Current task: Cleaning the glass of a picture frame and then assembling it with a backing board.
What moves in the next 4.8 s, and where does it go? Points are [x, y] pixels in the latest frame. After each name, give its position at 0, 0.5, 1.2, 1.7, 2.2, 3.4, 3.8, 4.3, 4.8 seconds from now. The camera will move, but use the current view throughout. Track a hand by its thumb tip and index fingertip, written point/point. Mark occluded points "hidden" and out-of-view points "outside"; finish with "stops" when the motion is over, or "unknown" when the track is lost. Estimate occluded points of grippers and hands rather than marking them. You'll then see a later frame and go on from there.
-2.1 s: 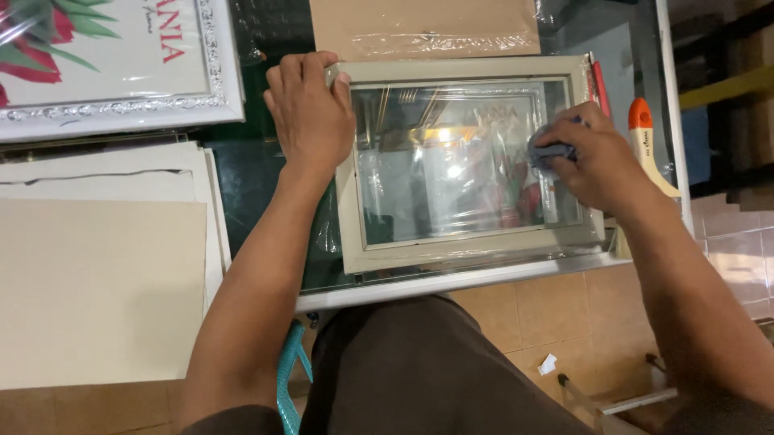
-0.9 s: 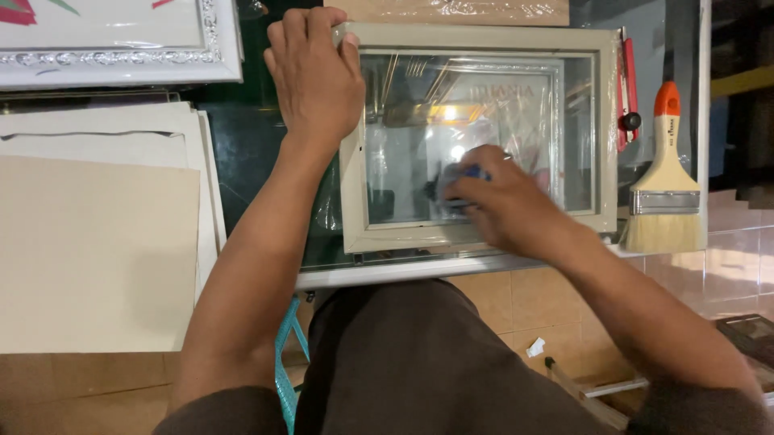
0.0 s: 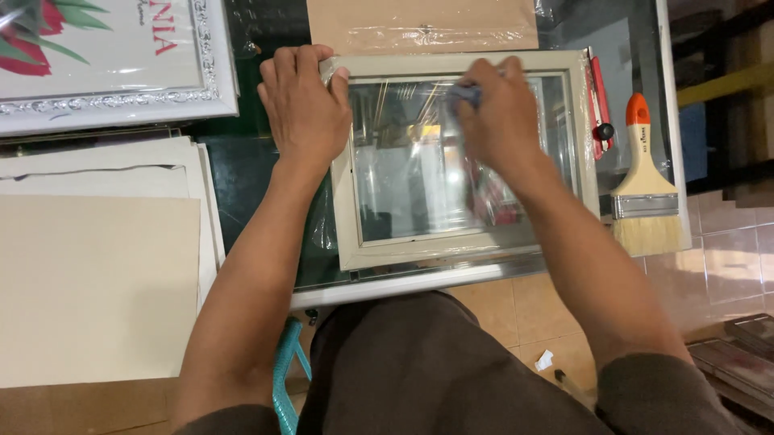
blue cleaning cloth: [466, 95] [562, 167] [433, 179] [390, 148] [556, 128] [367, 140] [363, 155] [547, 82] [535, 198]
right hand: [461, 103]/[465, 91] [562, 175]/[559, 154] [452, 199]/[433, 187] [405, 165]/[384, 156] [558, 134]/[550, 120] [369, 147]/[367, 126] [374, 160]/[369, 136] [550, 89]/[558, 72] [542, 200]/[549, 178]

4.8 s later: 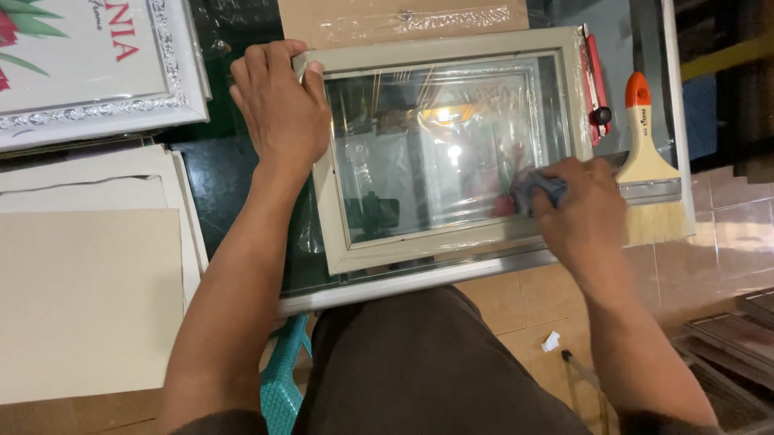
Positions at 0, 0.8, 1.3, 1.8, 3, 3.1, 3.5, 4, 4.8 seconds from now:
blue cleaning cloth: [537, 191] [392, 180] [522, 137] [549, 106] [665, 13] [696, 15] [673, 31] stops
wide paintbrush with orange-tipped handle: [647, 168] [647, 168] [647, 168] [647, 168] [647, 168] [647, 168] [647, 168] [691, 165] [523, 102]
left hand: [312, 71]/[300, 49] [314, 70]/[302, 51] [311, 68]/[299, 47] [315, 69]/[303, 49] [317, 66]/[308, 42] [315, 60]/[300, 28] [308, 57]/[296, 24] [322, 76]/[304, 35] [301, 78]/[300, 47]
right hand: [542, 195]/[549, 171] [393, 195]/[391, 166] [521, 141]/[528, 122] [549, 110]/[557, 92] [629, 22]/[652, 9] [651, 21]/outside [650, 136]/[675, 116] [689, 122]/[746, 110] [540, 91]/[565, 59]

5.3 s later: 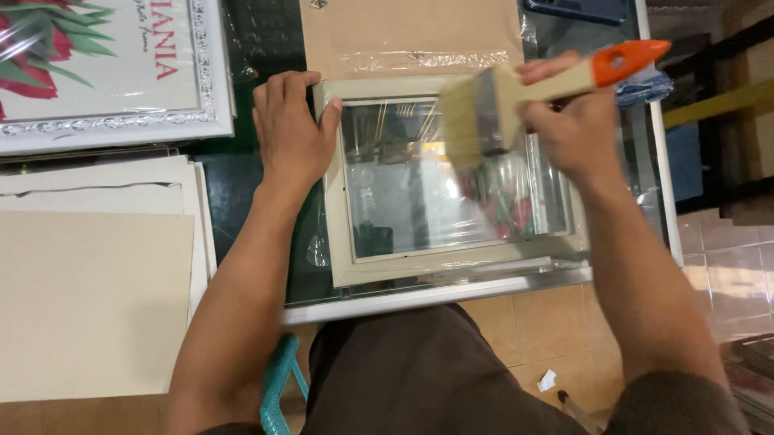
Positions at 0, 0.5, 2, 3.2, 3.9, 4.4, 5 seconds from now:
wide paintbrush with orange-tipped handle: [532, 97] [573, 107] [551, 140] [384, 126] [416, 117] [615, 98] [539, 157]
left hand: [333, 104]/[315, 78] [332, 103]/[316, 79] [331, 102]/[325, 78] [313, 91]/[320, 75] [326, 101]/[325, 76] [338, 100]/[326, 76] [335, 99]/[325, 76]
right hand: [532, 108]/[532, 87] [572, 109]/[573, 71] [526, 150]/[523, 129] [393, 138]/[370, 116] [391, 131]/[392, 79] [608, 111]/[597, 75] [517, 171]/[513, 127]

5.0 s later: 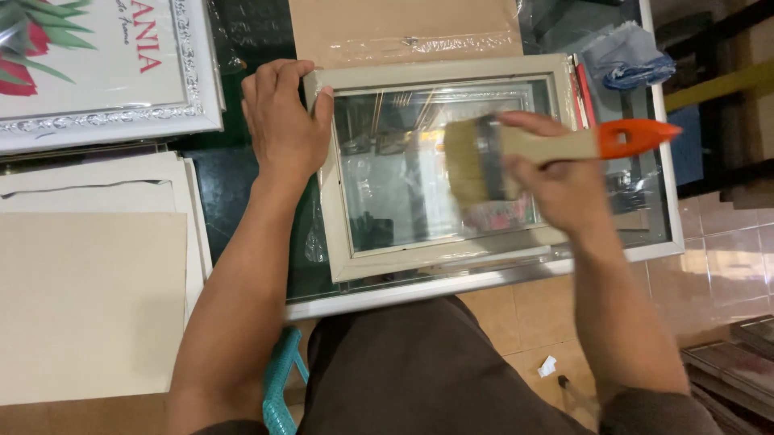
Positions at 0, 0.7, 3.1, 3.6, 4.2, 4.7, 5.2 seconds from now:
wide paintbrush with orange-tipped handle: [532, 151] [412, 211] [761, 217] stops
red tulip print sheet with beige back: [86, 307] [86, 307] [86, 307] [278, 312] [505, 252] [474, 136] [457, 164]
right hand: [511, 165]/[506, 119] [386, 233]/[367, 186] [585, 171]/[595, 155] [502, 300]/[554, 156] [599, 244]/[610, 214] [571, 171]/[648, 124] [548, 178]/[557, 153]

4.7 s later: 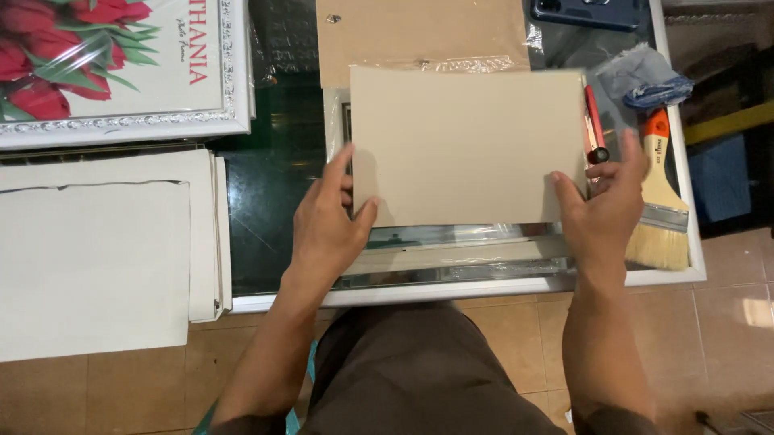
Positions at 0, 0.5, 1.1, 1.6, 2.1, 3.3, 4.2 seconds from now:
red tulip print sheet with beige back: [467, 147] [451, 173] stops
clear plastic wrap: [435, 63] [435, 63] [435, 63] [435, 39] [432, 6] [456, 175] [450, 169]
left hand: [370, 207]/[349, 145] [394, 210]/[369, 163] [362, 85]/[322, 42] [378, 25]/outside outside [454, 281]/[472, 202] [450, 264]/[467, 231]
right hand: [558, 179]/[625, 133] [535, 185]/[542, 162] [528, 84]/[557, 46] [523, 28]/[548, 3] [516, 23]/outside [461, 305]/[454, 263] [499, 259]/[499, 224]

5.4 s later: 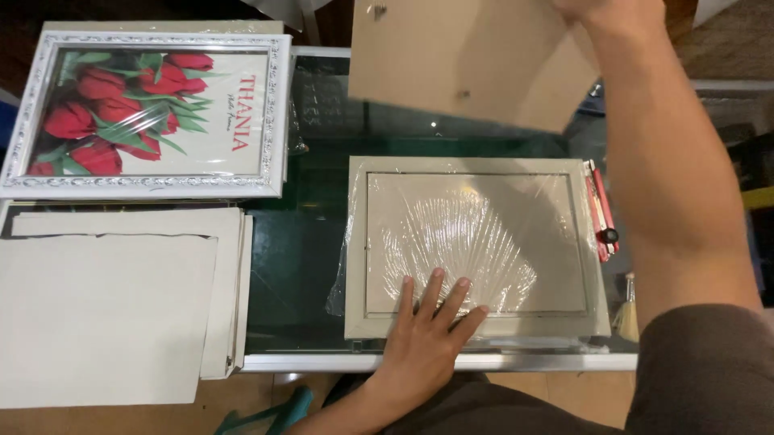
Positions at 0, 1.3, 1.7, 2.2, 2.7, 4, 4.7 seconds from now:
left hand: [450, 339]/[481, 307] [473, 348]/[481, 329] [459, 355]/[462, 337] [413, 307]/[389, 264] [404, 207]/[409, 184] [365, 252]/[352, 257] [411, 320]/[416, 308]

